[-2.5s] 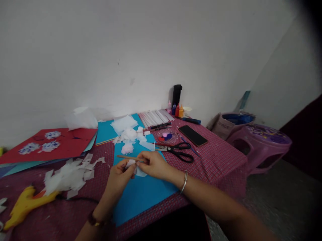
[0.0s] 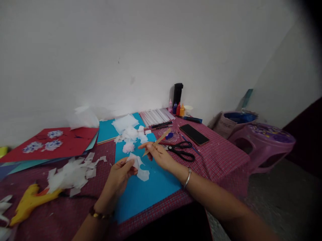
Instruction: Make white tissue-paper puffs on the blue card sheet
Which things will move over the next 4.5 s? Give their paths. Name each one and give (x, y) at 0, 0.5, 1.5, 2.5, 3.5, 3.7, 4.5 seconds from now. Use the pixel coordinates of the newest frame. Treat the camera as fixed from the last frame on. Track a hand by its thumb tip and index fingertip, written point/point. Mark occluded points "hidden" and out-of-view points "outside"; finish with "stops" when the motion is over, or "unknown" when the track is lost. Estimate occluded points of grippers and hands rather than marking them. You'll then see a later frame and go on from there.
wooden stick: (156, 143) (152, 157) (151, 177) (155, 154) (152, 161) (151, 162) (154, 150)
white tissue strip: (138, 167) (136, 165) (129, 159) (133, 161) (134, 166) (135, 167) (130, 159)
left hand: (137, 160)/(135, 161) (135, 160)/(133, 161) (133, 160)/(130, 160) (133, 160)/(133, 161) (134, 158)/(131, 160) (136, 159)/(133, 162) (127, 156)/(125, 157)
right hand: (147, 146)/(140, 151) (140, 158)/(134, 156) (137, 168)/(132, 165) (141, 156)/(136, 155) (139, 161)/(132, 160) (139, 161)/(132, 160) (146, 150)/(141, 151)

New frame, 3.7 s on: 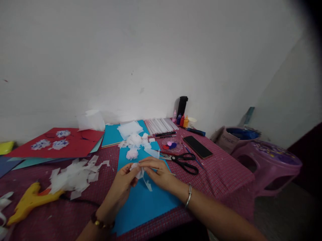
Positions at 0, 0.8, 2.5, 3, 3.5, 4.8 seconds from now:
wooden stick: (157, 170) (160, 158) (154, 153) (154, 151) (152, 152) (146, 160)
white tissue strip: (140, 173) (135, 165) (139, 162) (145, 165) (142, 162) (142, 173)
left hand: (141, 166)/(138, 169) (133, 162)/(131, 163) unknown
right hand: (145, 168)/(138, 167) (152, 157)/(147, 159) (145, 168)/(149, 165) (146, 167)/(149, 164) (147, 167)/(147, 163) (142, 170)/(146, 170)

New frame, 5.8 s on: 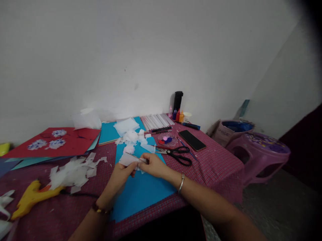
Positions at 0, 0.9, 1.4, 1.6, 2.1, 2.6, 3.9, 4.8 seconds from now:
wooden stick: (138, 158) (141, 152) (141, 153) (141, 154) (143, 150) (151, 148) (142, 154) (142, 154)
white tissue strip: (131, 161) (131, 160) (133, 161) (135, 162) (137, 160) (137, 163) (140, 163) (140, 163)
right hand: (140, 165)/(142, 166) (140, 160)/(141, 158) (141, 167)/(138, 156) (141, 167)/(138, 158) (144, 164)/(139, 154) (143, 156)/(146, 158) (140, 163)/(144, 163) (139, 164)/(143, 164)

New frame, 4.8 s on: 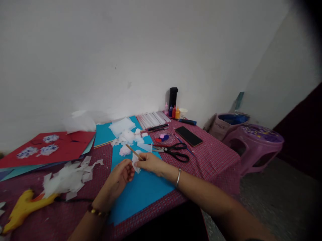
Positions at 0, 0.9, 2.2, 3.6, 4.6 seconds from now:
wooden stick: (137, 155) (139, 152) (138, 154) (138, 155) (141, 149)
white tissue strip: (136, 163) (137, 161) (134, 161) (131, 163) (121, 167)
left hand: (131, 161)/(132, 166) (136, 163)/(134, 168) (132, 161)/(128, 164) (131, 163)/(125, 163) (117, 157)/(112, 164)
right hand: (135, 165)/(139, 164) (138, 163)/(139, 162) (137, 167)/(139, 164) (135, 163)/(140, 165) (141, 158)/(144, 158)

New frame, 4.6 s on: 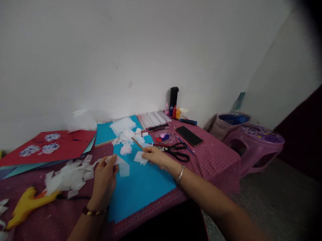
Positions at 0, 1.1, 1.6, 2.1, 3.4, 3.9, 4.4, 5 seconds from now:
wooden stick: (142, 148) (155, 153) (154, 158) (139, 165) (190, 142) (190, 144) stops
black-handled scissors: (171, 150) (171, 150) (171, 150) (171, 150) (171, 150) (170, 150) (165, 147) (139, 137)
white tissue strip: (122, 166) hidden hidden hidden hidden (129, 161) (112, 154) (119, 135)
second white tissue strip: (141, 158) (151, 164) (152, 165) (139, 180) (139, 188) (139, 188) (139, 188) hidden
right hand: (142, 157)/(145, 157) (154, 152)/(155, 152) (148, 151)/(149, 153) (141, 161)/(139, 161) (192, 137)/(188, 134) (183, 153)/(171, 147) (171, 152)/(160, 146) (140, 135)/(136, 139)

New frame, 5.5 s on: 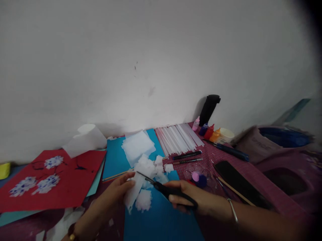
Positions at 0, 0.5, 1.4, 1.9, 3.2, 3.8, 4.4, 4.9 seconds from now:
black-handled scissors: (165, 190) (163, 189) (160, 183) (159, 184) (158, 183) (213, 215) (210, 215) (210, 203)
white tissue strip: (133, 190) (130, 179) (135, 175) (138, 173) hidden hidden hidden hidden
left hand: (137, 182)/(140, 173) (133, 169)/(131, 173) unknown
right hand: (169, 199)/(161, 190) (168, 194)/(162, 196) (161, 188)/(160, 190) (164, 192)/(159, 193) (171, 175)/(154, 192) (234, 224)/(201, 222) (229, 231)/(203, 225) (222, 213)/(201, 212)

